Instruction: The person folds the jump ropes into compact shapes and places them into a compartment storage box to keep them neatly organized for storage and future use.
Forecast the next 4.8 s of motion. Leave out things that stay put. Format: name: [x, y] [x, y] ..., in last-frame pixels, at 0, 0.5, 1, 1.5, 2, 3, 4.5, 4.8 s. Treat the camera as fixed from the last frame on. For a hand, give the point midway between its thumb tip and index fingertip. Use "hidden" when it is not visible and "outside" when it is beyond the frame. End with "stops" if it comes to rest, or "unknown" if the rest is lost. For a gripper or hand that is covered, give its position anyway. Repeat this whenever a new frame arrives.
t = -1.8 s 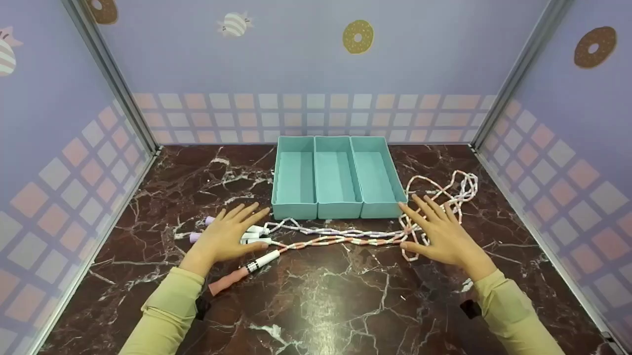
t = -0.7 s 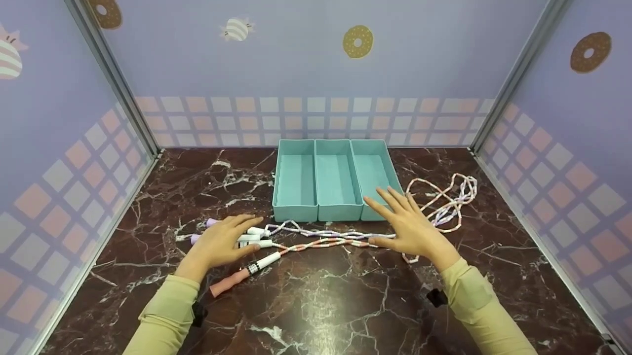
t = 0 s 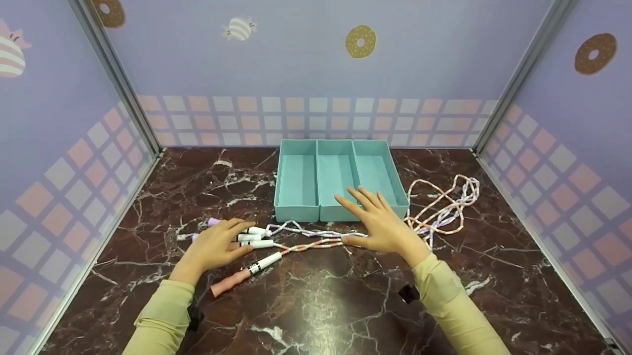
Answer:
left hand: [251, 231] [242, 238] [237, 243] [238, 243] [240, 247] stops

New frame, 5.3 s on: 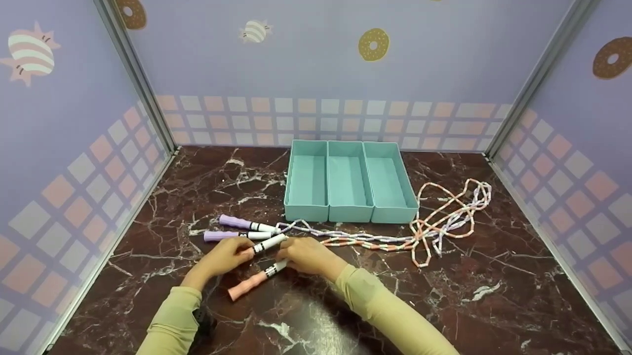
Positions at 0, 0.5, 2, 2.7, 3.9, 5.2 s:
orange and white beaded jump rope: [338, 243] [339, 242] [306, 258] [315, 257] [316, 246] [316, 238]
left hand: [252, 248] [263, 250] [298, 254] [315, 256] [322, 239] [323, 237]
right hand: [280, 259] [290, 257] [315, 242] [320, 241] [323, 227] [336, 209]

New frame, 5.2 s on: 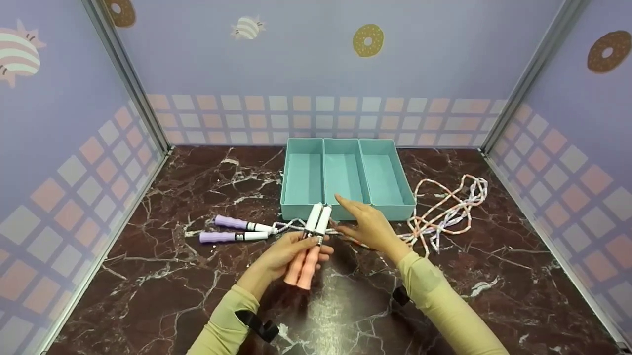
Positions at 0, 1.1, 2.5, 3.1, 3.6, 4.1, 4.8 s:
orange and white beaded jump rope: [314, 239] [328, 215] [325, 232] [314, 233] [318, 235] [315, 258] [325, 260]
left hand: [321, 236] [305, 222] [308, 229] [318, 240] [326, 247] [329, 249] [332, 259]
right hand: [333, 208] [340, 230] [334, 235] [324, 238] [318, 241] [314, 243] [317, 246]

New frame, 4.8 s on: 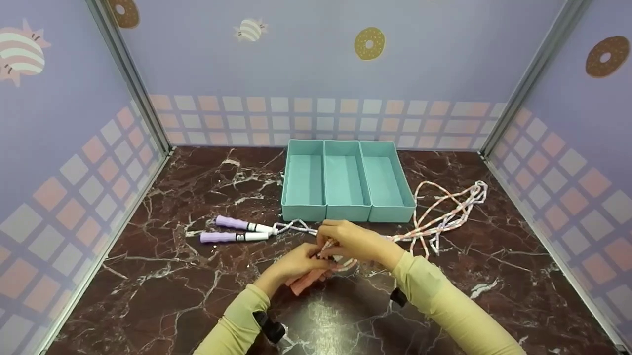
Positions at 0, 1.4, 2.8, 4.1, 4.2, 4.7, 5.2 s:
orange and white beaded jump rope: [326, 260] [343, 261] [314, 221] [313, 227] [315, 229] [323, 241] [330, 259]
left hand: [332, 260] [331, 271] [307, 226] [301, 227] [303, 230] [314, 249] [323, 264]
right hand: [318, 247] [329, 245] [337, 238] [341, 253] [343, 254] [341, 253] [345, 245]

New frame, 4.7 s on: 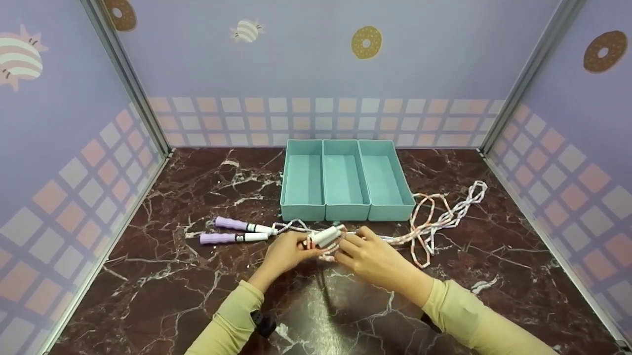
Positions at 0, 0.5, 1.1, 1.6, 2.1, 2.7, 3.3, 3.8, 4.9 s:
orange and white beaded jump rope: [322, 241] [329, 259] [343, 270] [347, 265] [336, 239] [314, 216] stops
left hand: [313, 249] [322, 264] [325, 276] [331, 273] [327, 249] [311, 224] [305, 223] [305, 221] [301, 218]
right hand: [339, 253] [343, 244] [333, 240] [330, 237] [337, 234] [331, 247] [328, 259] [327, 264] [334, 244]

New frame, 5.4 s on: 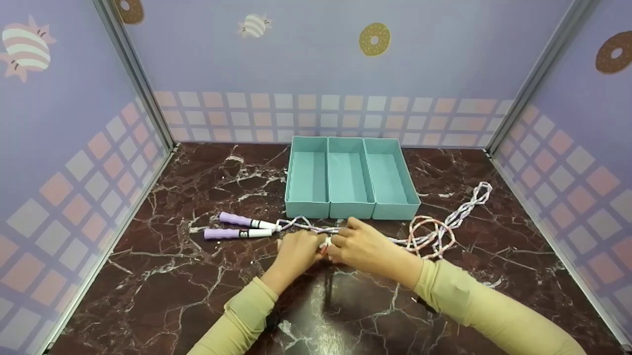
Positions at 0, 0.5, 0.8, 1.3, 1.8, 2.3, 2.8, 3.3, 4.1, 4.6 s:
orange and white beaded jump rope: [327, 245] [344, 265] [350, 264] [346, 243] [339, 227] [321, 209] [308, 200] [307, 198] [312, 200] [323, 218]
left hand: [318, 247] [328, 261] [333, 262] [335, 245] [330, 224] [319, 213] [304, 205] [305, 199] [305, 202] [313, 215]
right hand: [330, 250] [336, 240] [340, 233] [344, 228] [345, 228] [335, 231] [330, 239] [340, 237] [340, 254] [345, 250]

